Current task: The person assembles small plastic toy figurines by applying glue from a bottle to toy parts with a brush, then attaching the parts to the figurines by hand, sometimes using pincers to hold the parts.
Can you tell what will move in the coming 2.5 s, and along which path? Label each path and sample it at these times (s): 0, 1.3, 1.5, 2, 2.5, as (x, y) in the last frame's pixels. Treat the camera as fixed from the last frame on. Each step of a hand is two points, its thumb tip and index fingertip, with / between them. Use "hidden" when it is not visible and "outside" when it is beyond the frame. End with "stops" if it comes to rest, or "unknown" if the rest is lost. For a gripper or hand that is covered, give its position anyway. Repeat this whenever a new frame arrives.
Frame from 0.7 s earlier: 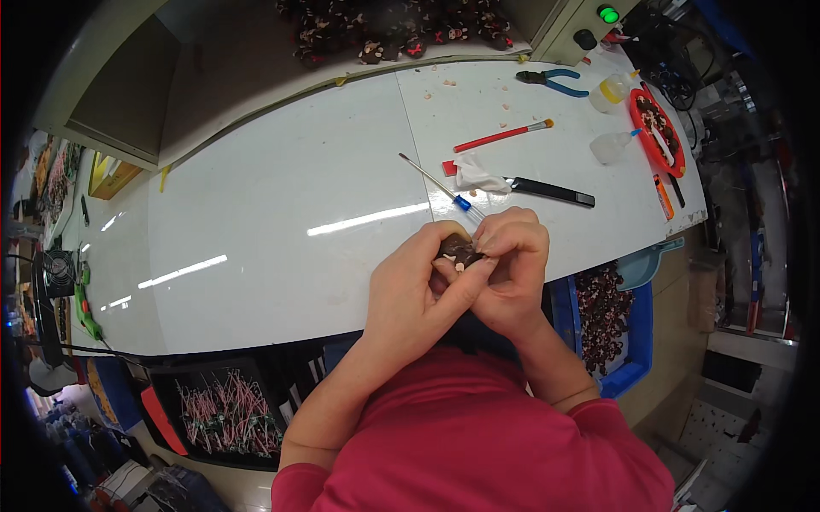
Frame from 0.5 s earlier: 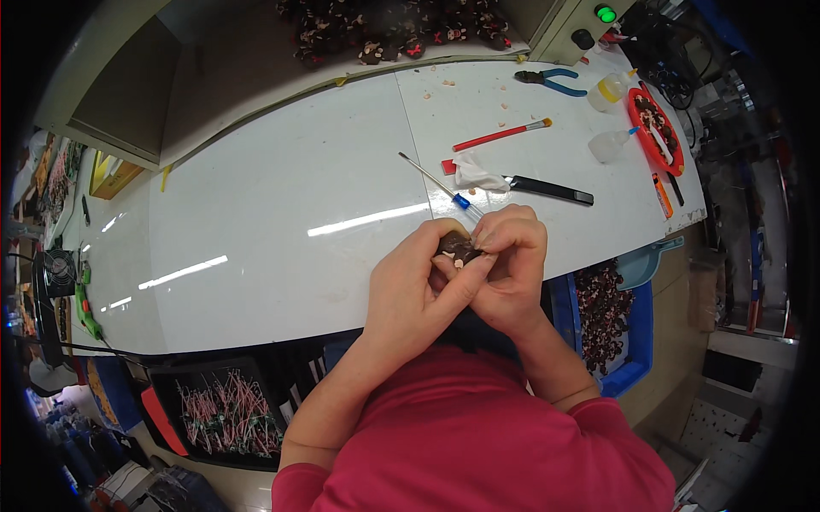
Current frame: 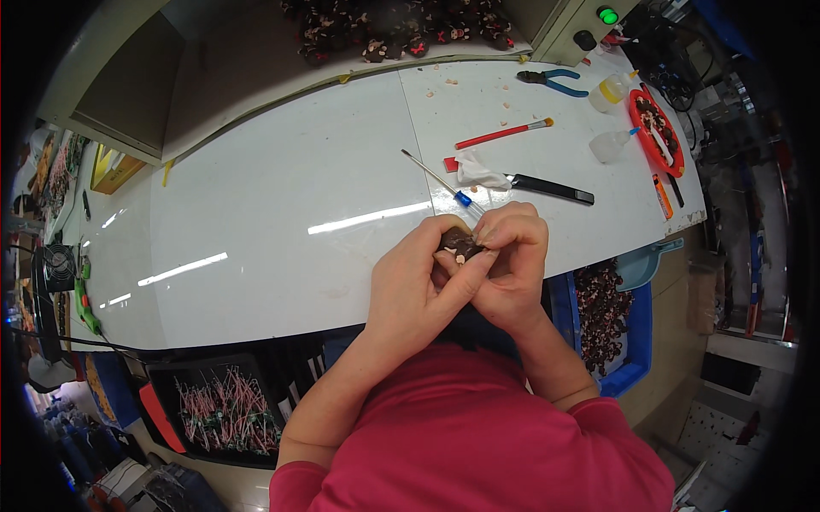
small dark brown toy figurine: (460, 246) (444, 248) (440, 249) (420, 242) (426, 243)
left hand: (473, 260)/(459, 236) (449, 272)/(442, 216) (429, 265)/(434, 208) (409, 253)/(404, 199) (407, 246)/(409, 193)
right hand: (444, 262)/(486, 239) (445, 257)/(454, 230) (442, 260)/(447, 232) (431, 266)/(428, 220) (431, 267)/(424, 214)

